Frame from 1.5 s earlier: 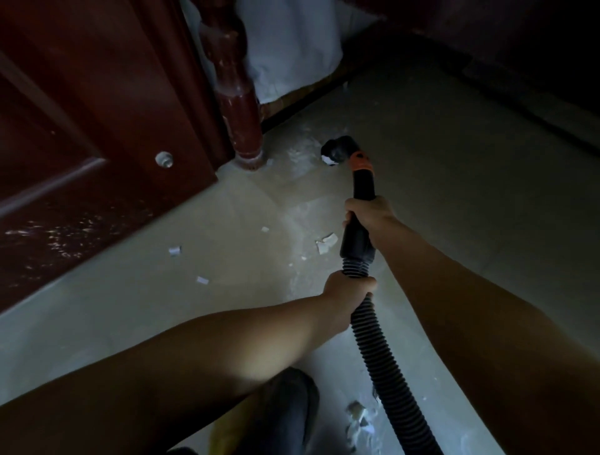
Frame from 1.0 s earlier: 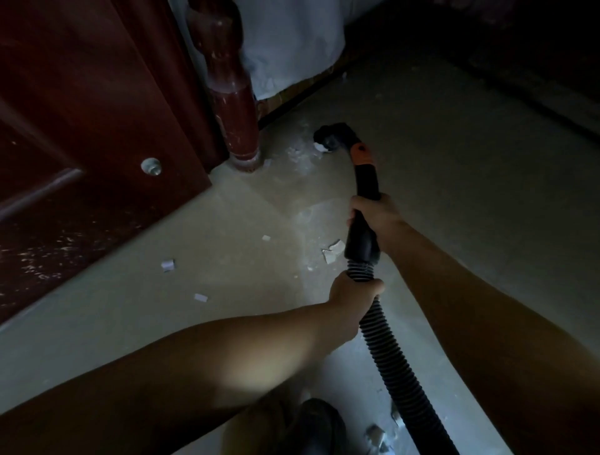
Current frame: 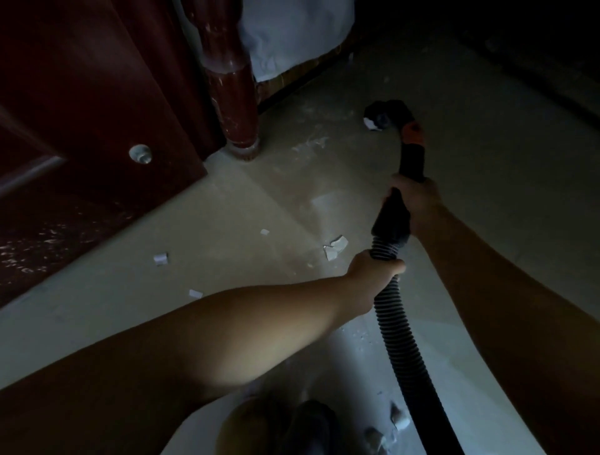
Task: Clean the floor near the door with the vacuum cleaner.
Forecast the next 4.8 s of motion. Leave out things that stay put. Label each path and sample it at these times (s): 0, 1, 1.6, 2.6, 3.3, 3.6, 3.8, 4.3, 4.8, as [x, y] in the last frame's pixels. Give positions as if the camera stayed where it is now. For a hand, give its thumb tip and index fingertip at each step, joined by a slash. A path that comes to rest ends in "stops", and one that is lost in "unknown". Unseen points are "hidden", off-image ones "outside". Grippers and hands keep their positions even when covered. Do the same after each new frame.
black vacuum hose with orange-collared nozzle: [391, 225] [386, 234] [399, 265] [433, 292] [370, 378] [355, 390] [386, 375] outside [474, 452]
left hand: [401, 272]/[397, 269] [417, 284]/[412, 282] [444, 306]/[433, 310] [472, 351]/[468, 350] [427, 421]/[424, 435] [409, 440]/[403, 450] [422, 437]/[412, 444] outside outside
right hand: [386, 184]/[394, 185] [356, 198]/[360, 197] [357, 236]/[358, 232] [398, 248]/[404, 247] [324, 340]/[328, 340] [309, 350]/[315, 342] [361, 314]/[372, 324] [342, 432]/[345, 419] [428, 376]/[442, 389]

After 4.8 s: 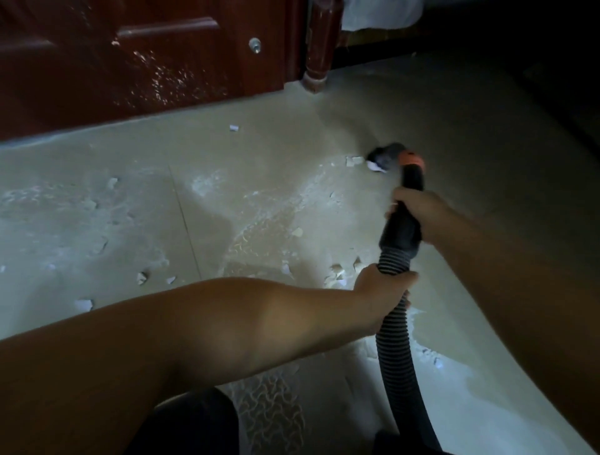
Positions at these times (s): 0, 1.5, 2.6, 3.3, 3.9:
black vacuum hose with orange-collared nozzle: [400, 235] [278, 226] [189, 219] [175, 215] [77, 224]
left hand: [414, 277]/[405, 282] [302, 265]/[293, 270] [219, 250]/[208, 255] [198, 246]/[187, 250] [101, 252]/[92, 257]
right hand: [388, 201]/[394, 202] [257, 194]/[265, 194] [162, 185]/[161, 183] [157, 182]/[162, 182] [59, 192]/[67, 190]

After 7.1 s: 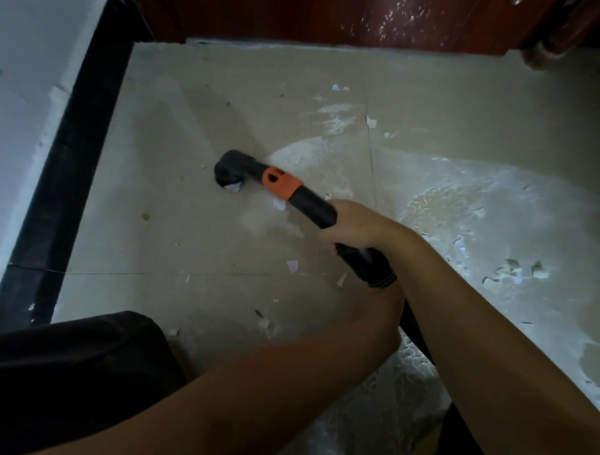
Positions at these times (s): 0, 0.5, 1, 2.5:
black vacuum hose with orange-collared nozzle: [366, 263] [382, 254] [451, 227] [362, 205]
right hand: [318, 239]/[312, 225] [335, 225]/[333, 210] [433, 183]/[438, 181] [340, 168]/[344, 165]

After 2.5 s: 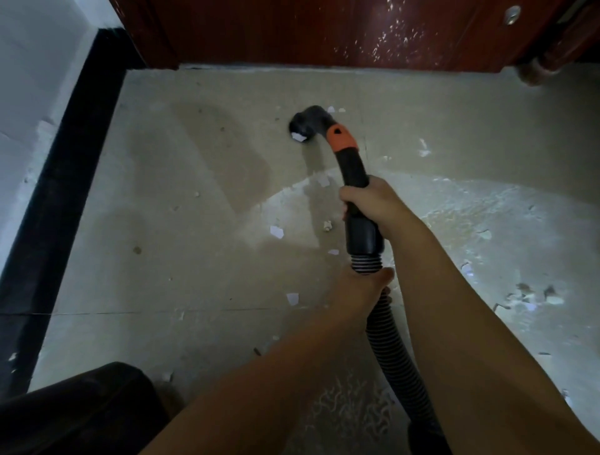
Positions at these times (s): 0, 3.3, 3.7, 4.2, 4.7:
black vacuum hose with orange-collared nozzle: [364, 235] [478, 411] outside outside outside
left hand: [390, 273]/[386, 278] outside outside outside outside
right hand: [339, 197]/[343, 193] [453, 345]/[459, 329] outside outside outside

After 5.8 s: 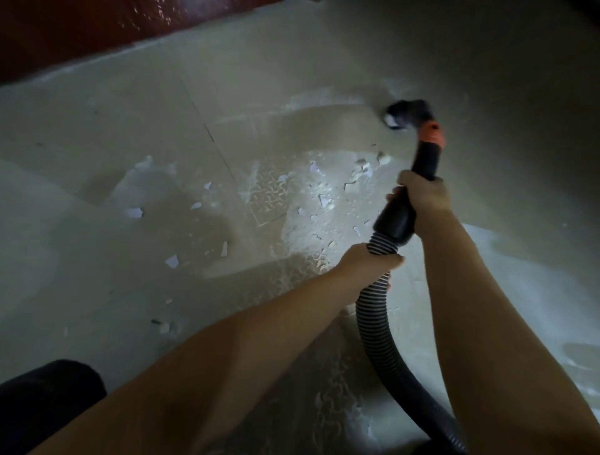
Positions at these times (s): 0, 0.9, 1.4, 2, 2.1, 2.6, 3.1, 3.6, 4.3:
black vacuum hose with orange-collared nozzle: [396, 220] [379, 203] [406, 174] [329, 201] [293, 222] [286, 204] [231, 253] [206, 346] [203, 369]
left hand: [399, 260]/[391, 264] [400, 238]/[393, 244] [414, 210]/[406, 214] [350, 233]/[343, 240] [321, 248]/[317, 257] [306, 236]/[301, 244] [263, 280]/[261, 292] [257, 357]/[258, 363] [253, 392]/[247, 406]
right hand: [395, 181]/[403, 181] [358, 165]/[362, 163] [400, 138]/[407, 139] [313, 163]/[317, 164] [265, 189]/[268, 186] [271, 168]/[275, 167] [199, 216]/[210, 207] [152, 330]/[158, 319] [158, 339]/[159, 339]

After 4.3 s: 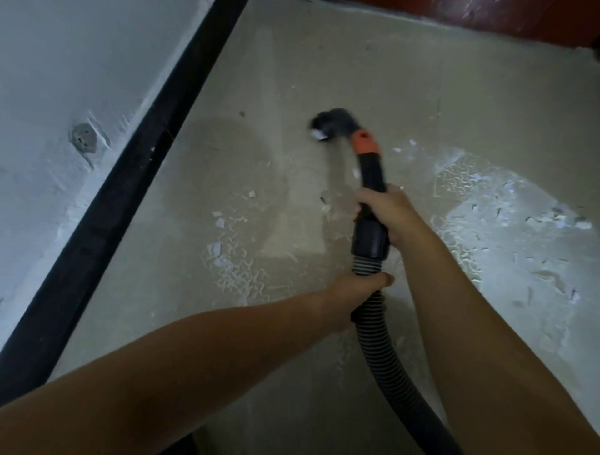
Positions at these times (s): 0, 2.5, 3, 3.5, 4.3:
black vacuum hose with orange-collared nozzle: [370, 239] [433, 302] [459, 340] [469, 323] [403, 261]
right hand: [354, 200]/[358, 199] [397, 256]/[401, 248] [463, 291]/[469, 292] [479, 280]/[488, 283] [393, 216]/[398, 214]

